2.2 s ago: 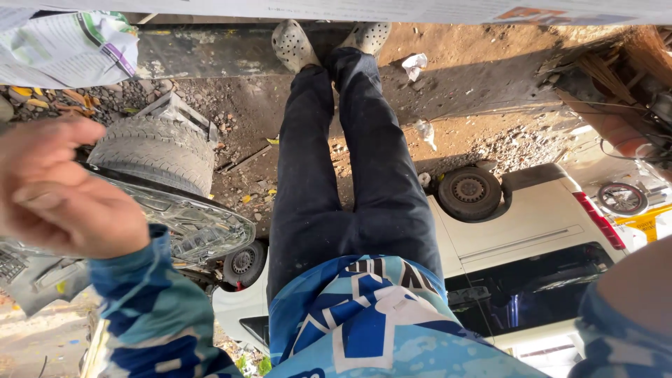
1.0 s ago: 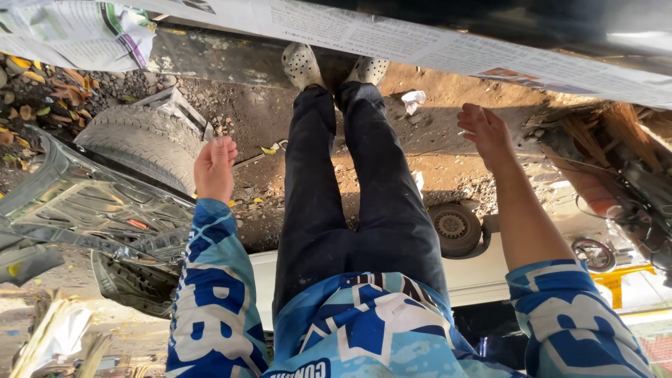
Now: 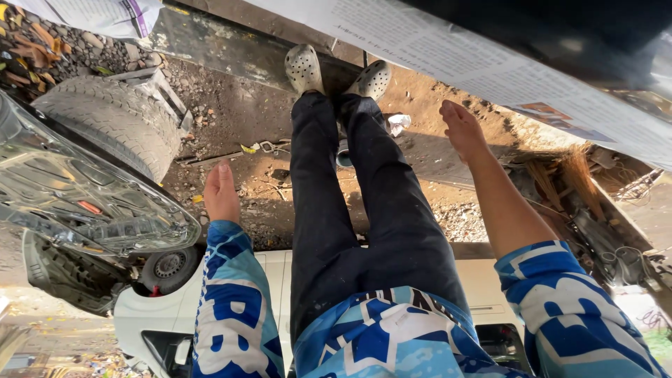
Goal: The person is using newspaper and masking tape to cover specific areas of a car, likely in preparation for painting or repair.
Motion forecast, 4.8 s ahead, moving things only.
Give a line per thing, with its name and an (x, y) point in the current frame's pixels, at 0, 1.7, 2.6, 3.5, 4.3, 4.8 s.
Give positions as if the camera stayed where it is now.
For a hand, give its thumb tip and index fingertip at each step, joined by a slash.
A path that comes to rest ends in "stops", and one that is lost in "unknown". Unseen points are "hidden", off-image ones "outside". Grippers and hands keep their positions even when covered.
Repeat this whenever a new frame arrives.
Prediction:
left hand: (224, 166)/(226, 161) (383, 215)/(358, 195) outside unknown

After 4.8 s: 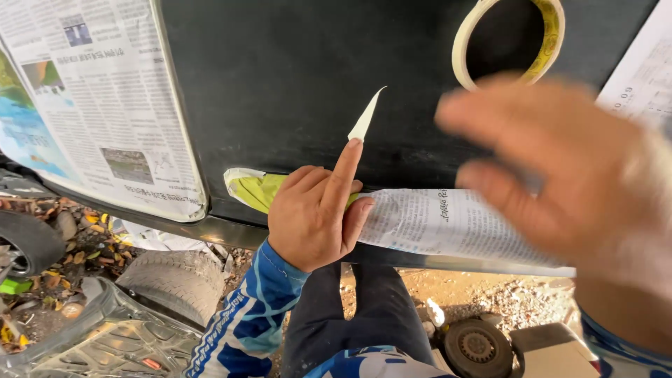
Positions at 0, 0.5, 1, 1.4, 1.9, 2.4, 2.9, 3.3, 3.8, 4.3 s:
short strip of masking tape: (365, 117) (379, 135) (386, 180) (384, 167) (383, 183) (390, 186) (388, 180) (392, 191) stops
left hand: (369, 197)/(353, 136) (377, 200)/(369, 138) (362, 178)/(353, 178) (363, 179)/(357, 170) (361, 175)/(351, 173) (354, 178)/(350, 158) (356, 199)/(366, 166) (367, 203)/(372, 178) (369, 200)/(376, 170) (367, 205)/(370, 180)
right hand: (461, 173)/(459, 107) (428, 256)/(397, 209) (417, 259)/(400, 228) (421, 257)/(403, 221) (427, 233)/(415, 193) (440, 208)/(425, 185) (424, 209)/(423, 189) (428, 216)/(420, 199) (424, 211)/(423, 192) (431, 212)/(422, 191)

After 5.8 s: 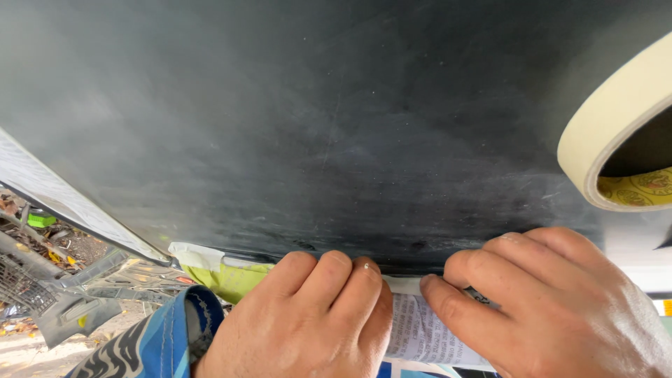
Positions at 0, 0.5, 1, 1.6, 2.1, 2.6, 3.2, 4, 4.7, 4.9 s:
short strip of masking tape: (404, 283) (405, 279) (402, 277) (406, 280) (411, 280) (408, 281) (402, 282) (404, 275) (390, 283) (387, 283)
left hand: (365, 315)/(363, 287) (373, 307)/(359, 303) (365, 314)/(360, 284) (371, 311)/(366, 286) (374, 318)/(374, 284) (371, 317)/(363, 287) (348, 319)/(339, 294) (373, 364)/(378, 279) (374, 361)/(364, 267) (375, 352)/(357, 262)
right hand: (457, 324)/(443, 285) (455, 316)/(445, 278) (459, 312)/(438, 272) (462, 316)/(442, 272) (456, 323)/(445, 287) (442, 353)/(429, 308) (436, 364)/(428, 304) (440, 356)/(427, 288) (452, 334)/(429, 275) (452, 338)/(429, 279)

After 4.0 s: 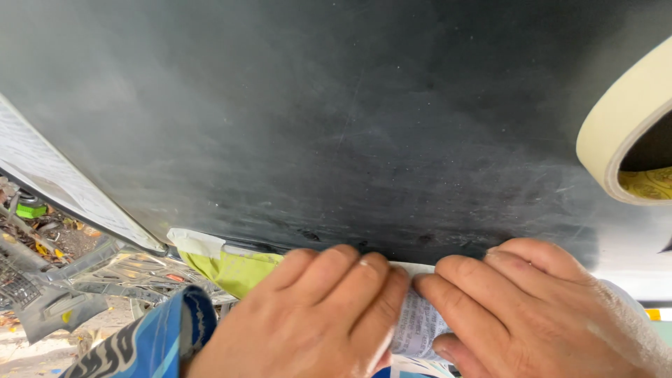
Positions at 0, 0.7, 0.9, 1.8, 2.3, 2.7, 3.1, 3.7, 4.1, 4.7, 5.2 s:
roll of masking tape: (634, 128) (634, 128) (634, 128) (634, 128) (634, 128) (464, 276) (446, 337) (670, 280) outside stops
short strip of masking tape: (411, 269) (396, 277) (393, 276) (389, 258) (389, 258) hidden hidden hidden hidden hidden hidden
short strip of masking tape: hidden hidden hidden hidden hidden hidden hidden (390, 249) (393, 268) (380, 269) (391, 265)
left hand: (382, 354)/(387, 270) (382, 351)/(373, 259) (383, 343)/(365, 254) (385, 345)/(382, 273) (394, 354)/(387, 331) (363, 328)/(350, 313) (358, 329)/(348, 346) (355, 302)/(344, 304) (355, 298)/(352, 294) (351, 278)/(350, 275) (367, 280)/(360, 270)
right hand: (446, 349)/(434, 281) (459, 327)/(436, 268) (458, 331)/(436, 273) (439, 369)/(428, 287) (557, 284)/outside (511, 357)/(493, 348) outside (541, 344)/(545, 293) (576, 295)/(629, 266) (467, 328)/(449, 325) (470, 313)/(443, 317)

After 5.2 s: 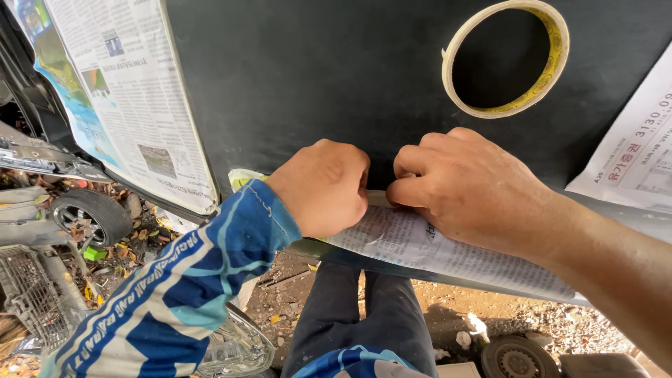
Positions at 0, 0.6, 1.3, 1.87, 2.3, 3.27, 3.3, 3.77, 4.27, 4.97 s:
roll of masking tape: (506, 60) (506, 60) (506, 60) (506, 60) (506, 60) (506, 60) (506, 60) (425, 92) (367, 190) (400, 173)
left hand: (357, 190)/(354, 190) (356, 197)/(356, 197) (349, 210)/(359, 203) (379, 271)/(350, 193) (308, 242)/(268, 180) (311, 213)/(301, 185) (310, 212)/(300, 185) (293, 207)/(286, 183) (303, 164)/(299, 156) (150, 272)/(157, 279)
right hand: (422, 207)/(404, 207) (426, 209)/(387, 214) (419, 213)/(408, 213) (434, 218)/(424, 213) (437, 224)/(398, 200) (411, 186)/(402, 170) (412, 169)/(413, 156) (424, 145)/(435, 127) (386, 242)/(365, 227) (392, 182)/(399, 172)

